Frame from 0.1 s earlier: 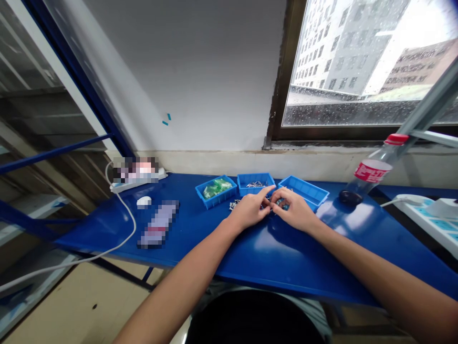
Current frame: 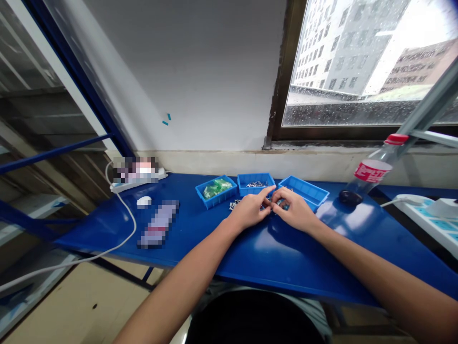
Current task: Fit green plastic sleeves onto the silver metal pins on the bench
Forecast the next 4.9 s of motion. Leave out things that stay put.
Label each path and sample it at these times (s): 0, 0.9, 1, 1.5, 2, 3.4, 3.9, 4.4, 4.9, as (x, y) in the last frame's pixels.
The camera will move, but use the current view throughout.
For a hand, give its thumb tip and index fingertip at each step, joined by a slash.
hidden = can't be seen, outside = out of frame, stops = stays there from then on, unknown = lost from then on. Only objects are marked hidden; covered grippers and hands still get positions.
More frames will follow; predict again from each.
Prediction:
left hand: (271, 209)/(277, 187) (272, 195)/(272, 194) (272, 196)/(273, 195) (273, 197)/(265, 196) (268, 192)/(272, 193) (269, 197)/(271, 193) (269, 203)/(273, 188) (270, 197)/(270, 188) (270, 193)/(273, 197)

